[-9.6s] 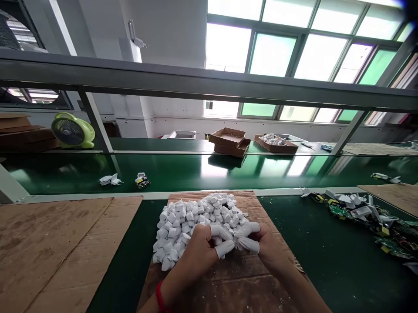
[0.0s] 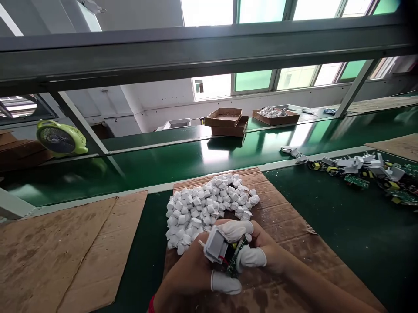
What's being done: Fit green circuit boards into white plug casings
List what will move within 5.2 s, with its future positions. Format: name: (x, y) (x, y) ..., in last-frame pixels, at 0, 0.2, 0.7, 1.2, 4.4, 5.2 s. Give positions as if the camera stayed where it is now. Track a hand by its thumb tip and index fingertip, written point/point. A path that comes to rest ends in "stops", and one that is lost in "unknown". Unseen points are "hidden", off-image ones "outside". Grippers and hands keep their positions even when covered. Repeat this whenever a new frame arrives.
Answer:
green circuit board with white plug: (225, 251) (219, 247) (216, 238) (221, 230) hidden (227, 230)
small white plastic cap: hidden hidden hidden hidden (247, 198) (247, 219)
left hand: (247, 298)/(249, 236) (240, 294)/(240, 226) (239, 288)/(235, 218) (242, 256)/(240, 223) unknown
right hand: (246, 264)/(227, 234) (240, 262)/(221, 237) (236, 240)/(216, 231) (235, 235)/(213, 212) (251, 201)/(246, 201) (250, 223)/(238, 214)

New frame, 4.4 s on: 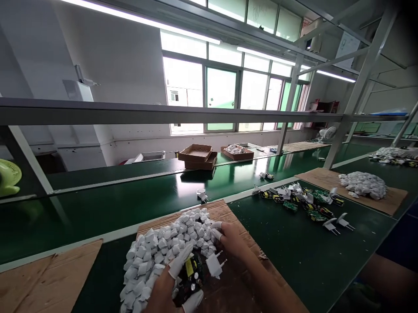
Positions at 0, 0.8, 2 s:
green circuit board with white plug: hidden (192, 272) (209, 312)
small white plastic cap: (214, 233) (206, 254) hidden
right hand: (218, 236)/(214, 237) (208, 257)/(200, 250) (224, 300)/(210, 310)

